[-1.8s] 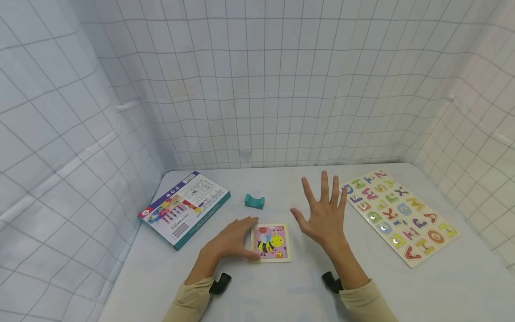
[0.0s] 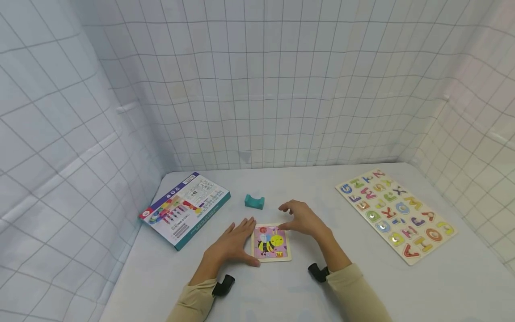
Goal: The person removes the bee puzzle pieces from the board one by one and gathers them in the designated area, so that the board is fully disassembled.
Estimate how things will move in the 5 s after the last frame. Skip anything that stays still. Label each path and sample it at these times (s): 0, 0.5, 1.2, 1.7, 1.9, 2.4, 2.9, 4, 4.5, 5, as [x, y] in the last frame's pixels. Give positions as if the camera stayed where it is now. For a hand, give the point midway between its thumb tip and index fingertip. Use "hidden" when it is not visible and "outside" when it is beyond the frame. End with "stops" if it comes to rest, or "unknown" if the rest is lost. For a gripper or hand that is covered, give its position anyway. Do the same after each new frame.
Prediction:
pink corner puzzle piece with red flower: [261, 232] [261, 232] [261, 232] [261, 231] [260, 232] [260, 231] [260, 230] [261, 231] [265, 229] [275, 227]
right hand: [270, 219] [254, 229] [251, 233] [251, 234] [252, 234] [251, 233] [249, 234] [251, 231] [257, 230] [268, 227]

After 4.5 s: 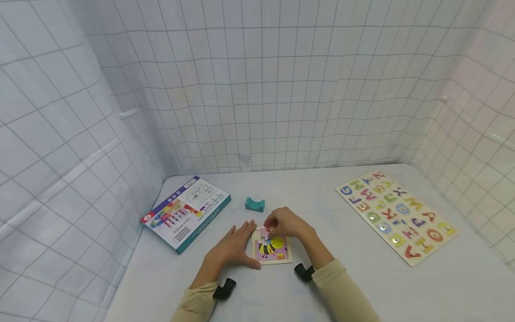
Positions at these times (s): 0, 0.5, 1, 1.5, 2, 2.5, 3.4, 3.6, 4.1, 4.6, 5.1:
pink corner puzzle piece with red flower: [266, 232] [275, 230] [288, 230] [298, 230] [301, 231] [301, 230] hidden hidden hidden hidden hidden
right hand: [258, 232] [268, 230] [281, 230] [291, 231] [294, 231] [293, 230] [267, 231] [264, 233] stops

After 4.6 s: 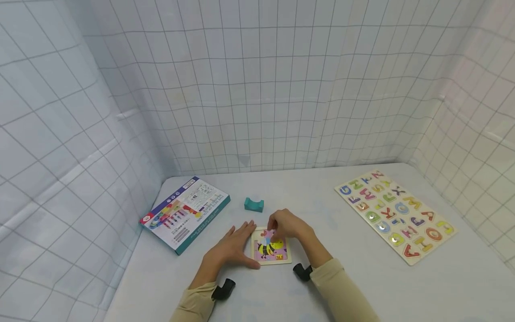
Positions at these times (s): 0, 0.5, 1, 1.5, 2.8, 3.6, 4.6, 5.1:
pink edge puzzle piece with wing tip: [269, 233] [269, 233] [269, 232] [271, 232] [297, 229] [313, 228] [312, 228] hidden
right hand: [261, 236] [261, 235] [261, 235] [263, 233] [289, 230] [307, 229] [304, 228] [288, 230]

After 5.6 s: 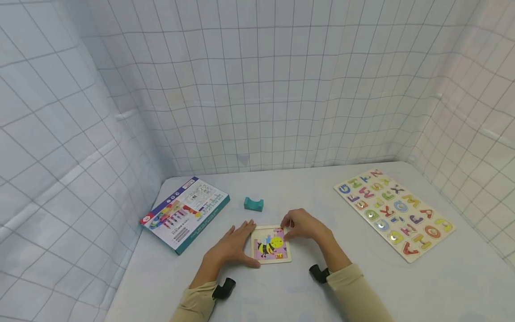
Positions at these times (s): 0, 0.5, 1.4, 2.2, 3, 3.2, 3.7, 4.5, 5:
pink corner puzzle piece with yellow tab: [279, 233] [280, 232] [280, 232] [280, 232] [280, 232] [281, 232] [289, 230] [312, 229] [325, 227]
right hand: [274, 233] [271, 234] [271, 234] [271, 233] [272, 233] [273, 233] [282, 231] [305, 227] [317, 227]

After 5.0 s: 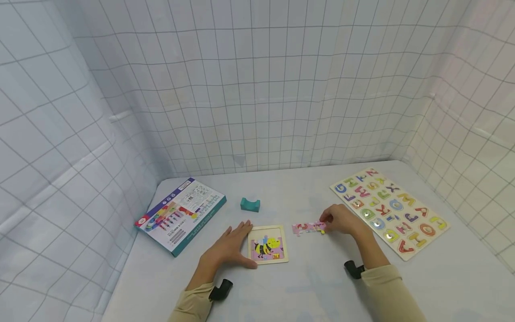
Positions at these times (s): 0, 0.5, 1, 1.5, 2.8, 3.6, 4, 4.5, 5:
right hand: [314, 226] [315, 226] [315, 225] [314, 224] [268, 237] [247, 246] stops

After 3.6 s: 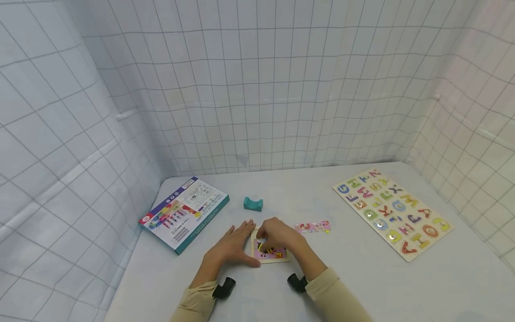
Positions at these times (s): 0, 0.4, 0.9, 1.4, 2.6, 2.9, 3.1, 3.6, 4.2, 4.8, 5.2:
pink puzzle piece with striped bee tail: [259, 243] [260, 244] [260, 244] [260, 242] [261, 241] [262, 241] [264, 240] [275, 239] [291, 238] [302, 240] [304, 242]
right hand: [250, 245] [250, 246] [250, 245] [250, 245] [251, 243] [253, 242] [256, 242] [265, 241] [283, 240] [295, 241] [296, 242]

